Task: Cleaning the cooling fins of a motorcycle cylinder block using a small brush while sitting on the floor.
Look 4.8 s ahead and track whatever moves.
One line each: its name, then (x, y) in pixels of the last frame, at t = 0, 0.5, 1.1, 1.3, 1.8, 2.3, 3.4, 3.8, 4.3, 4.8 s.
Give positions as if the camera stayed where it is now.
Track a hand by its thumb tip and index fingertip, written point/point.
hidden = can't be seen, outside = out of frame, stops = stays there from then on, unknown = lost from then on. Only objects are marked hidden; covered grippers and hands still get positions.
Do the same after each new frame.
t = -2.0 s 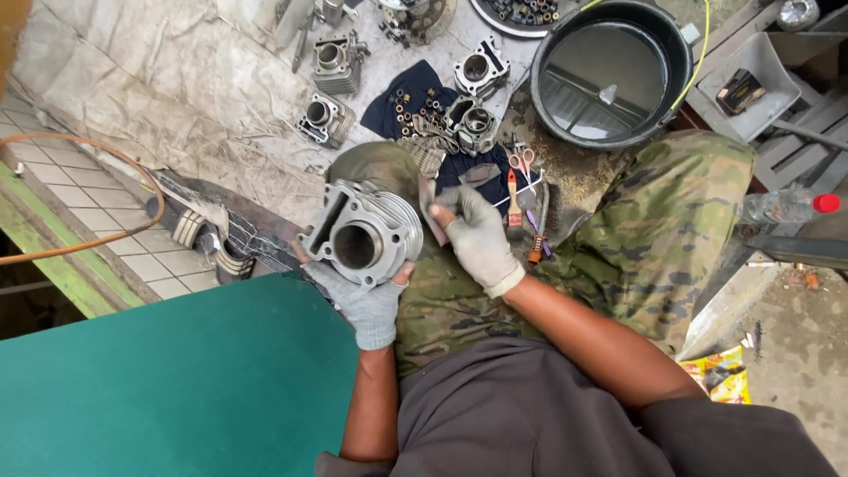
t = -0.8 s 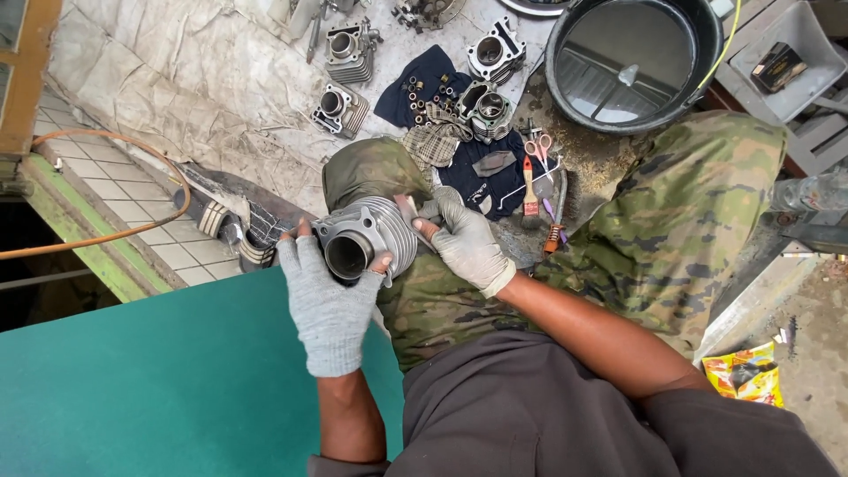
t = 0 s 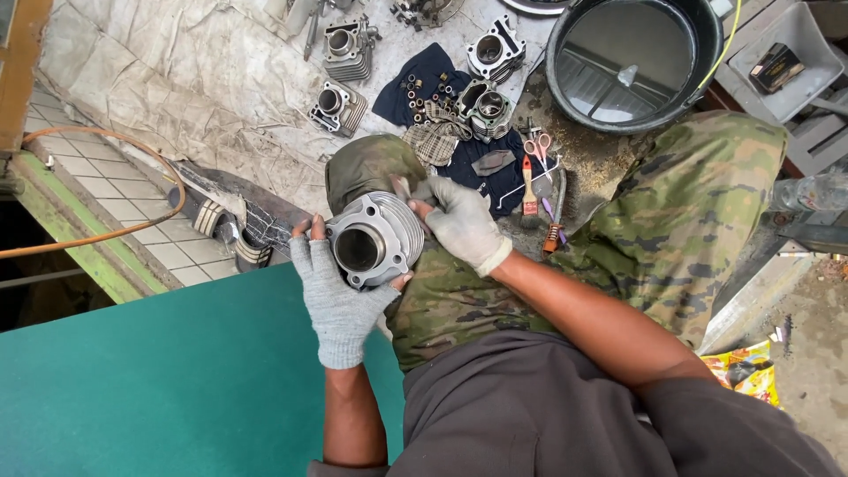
folded piece of sandpaper: (420, 199) (421, 223) (418, 223) (417, 222) (416, 219) (422, 223) (424, 219) (429, 225) (430, 233) (433, 240)
left hand: (408, 279)/(317, 216) (403, 276)/(314, 218) (405, 268)/(314, 215) (405, 271)/(313, 216) (405, 271)/(314, 215) (408, 269)/(315, 215) stops
right hand: (407, 206)/(407, 208) (416, 224)/(411, 225) (417, 219)/(413, 208) (427, 230)/(415, 217) (420, 237)/(406, 202) (417, 219)/(418, 202) (419, 220)/(419, 207) (426, 216)/(428, 210) (441, 216)/(424, 215) (421, 229)/(424, 229)

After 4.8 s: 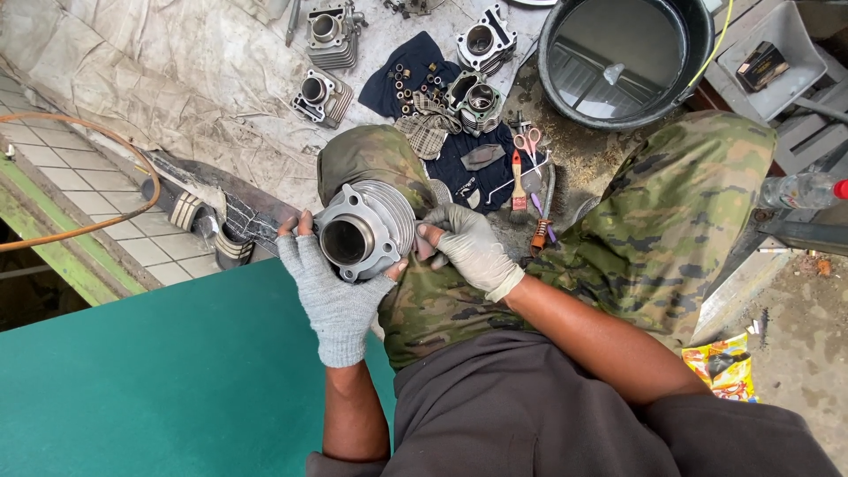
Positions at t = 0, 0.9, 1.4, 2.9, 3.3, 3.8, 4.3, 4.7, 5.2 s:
folded piece of sandpaper: (425, 238) (421, 207) (421, 223) (419, 198) (422, 217) (414, 189) (425, 205) (423, 191) (429, 220)
right hand: (412, 227)/(416, 227) (414, 213)/(411, 207) (417, 216)/(417, 211) (408, 201)/(406, 206) (415, 217)/(414, 222) (409, 189)/(405, 189) (418, 210)/(418, 212) (412, 195)/(410, 193) (419, 214)/(418, 212)

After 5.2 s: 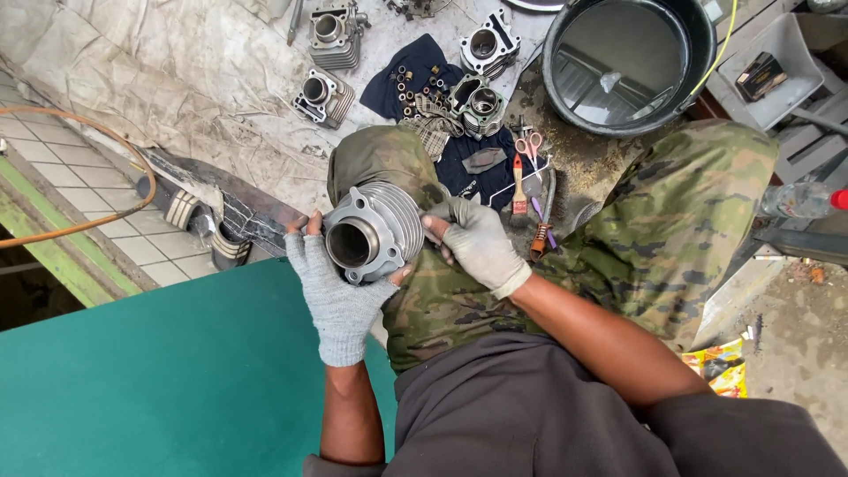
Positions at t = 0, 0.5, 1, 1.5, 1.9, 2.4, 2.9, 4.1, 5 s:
folded piece of sandpaper: (433, 223) (441, 203) (433, 211) (433, 218) (433, 208) (433, 197) (433, 236) (435, 211) (428, 235)
left hand: (407, 275)/(314, 213) (409, 272)/(318, 212) (411, 271)/(321, 213) (409, 265)/(318, 212) (413, 265)/(326, 209) (413, 264)/(330, 205) (412, 266)/(322, 211) (413, 265)/(329, 208) (409, 267)/(320, 208)
right hand: (424, 216)/(423, 214) (437, 204)/(437, 209) (422, 213)/(421, 215) (423, 220)/(425, 223) (426, 214)/(432, 218) (425, 207)/(427, 207) (427, 228)/(427, 220) (422, 211)/(429, 216) (424, 230)/(432, 237)

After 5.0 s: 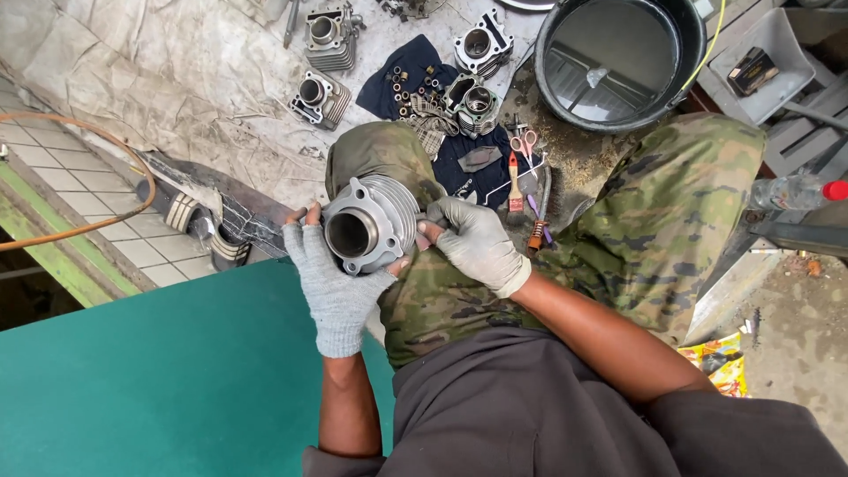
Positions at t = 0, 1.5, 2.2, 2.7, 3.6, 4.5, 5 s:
folded piece of sandpaper: (423, 232) (429, 201) (430, 205) (424, 181) (432, 212) (432, 223) (432, 220)
right hand: (419, 227)/(426, 233) (424, 207)/(424, 213) (419, 214)/(422, 217) (419, 189)/(420, 195) (426, 212)/(427, 219) (429, 221)/(434, 227) (424, 221)/(424, 227)

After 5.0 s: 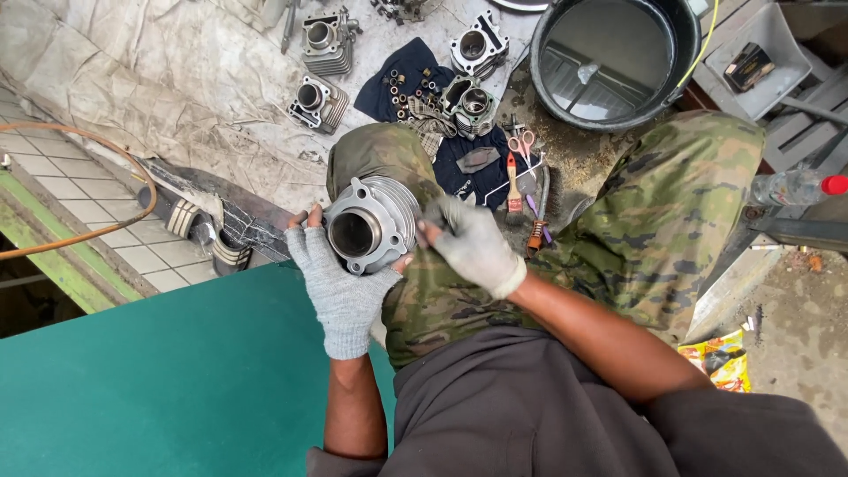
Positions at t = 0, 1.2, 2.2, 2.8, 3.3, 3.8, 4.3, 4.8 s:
folded piece of sandpaper: (428, 223) (418, 191) (428, 200) (428, 188) (430, 220) (433, 198) (418, 173) (431, 183)
left hand: (406, 263)/(316, 210) (408, 264)/(317, 208) (415, 259)/(324, 200) (416, 261)/(326, 201) (412, 263)/(322, 201) (416, 257)/(326, 198) stops
right hand: (420, 223)/(421, 230) (411, 198)/(412, 203) (421, 202)/(425, 203) (416, 196)/(416, 197) (418, 218)/(416, 218) (419, 204)/(418, 203) (412, 184)/(412, 183) (422, 195)/(423, 194)

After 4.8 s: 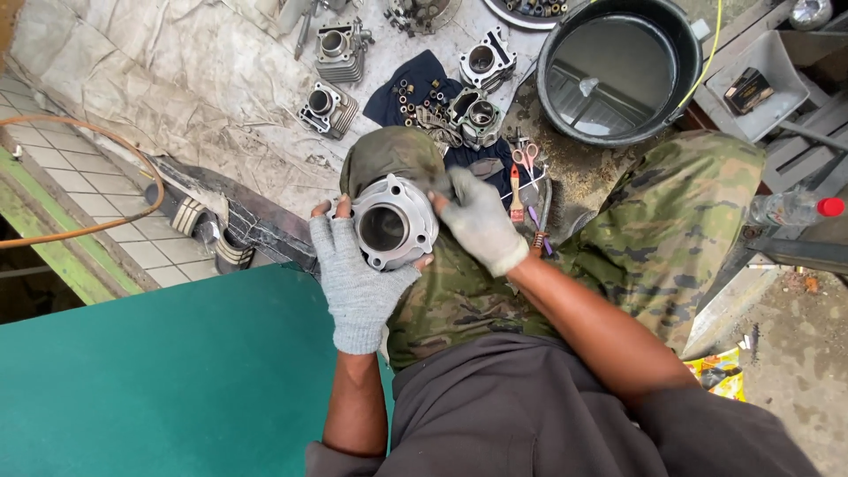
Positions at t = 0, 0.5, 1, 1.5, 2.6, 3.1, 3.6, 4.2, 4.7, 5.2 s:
folded piece of sandpaper: (440, 189) (442, 225) (443, 203) (433, 186) (444, 197) (436, 186) (445, 214) (436, 186) (442, 200) (438, 240)
right hand: (430, 200)/(431, 200) (428, 226)/(426, 229) (431, 210)/(430, 210) (430, 198)/(430, 199) (429, 201)/(428, 202) (429, 196)/(433, 197) (434, 211)/(434, 214) (427, 193)/(427, 195) (434, 204)/(434, 207) (440, 236)/(440, 236)

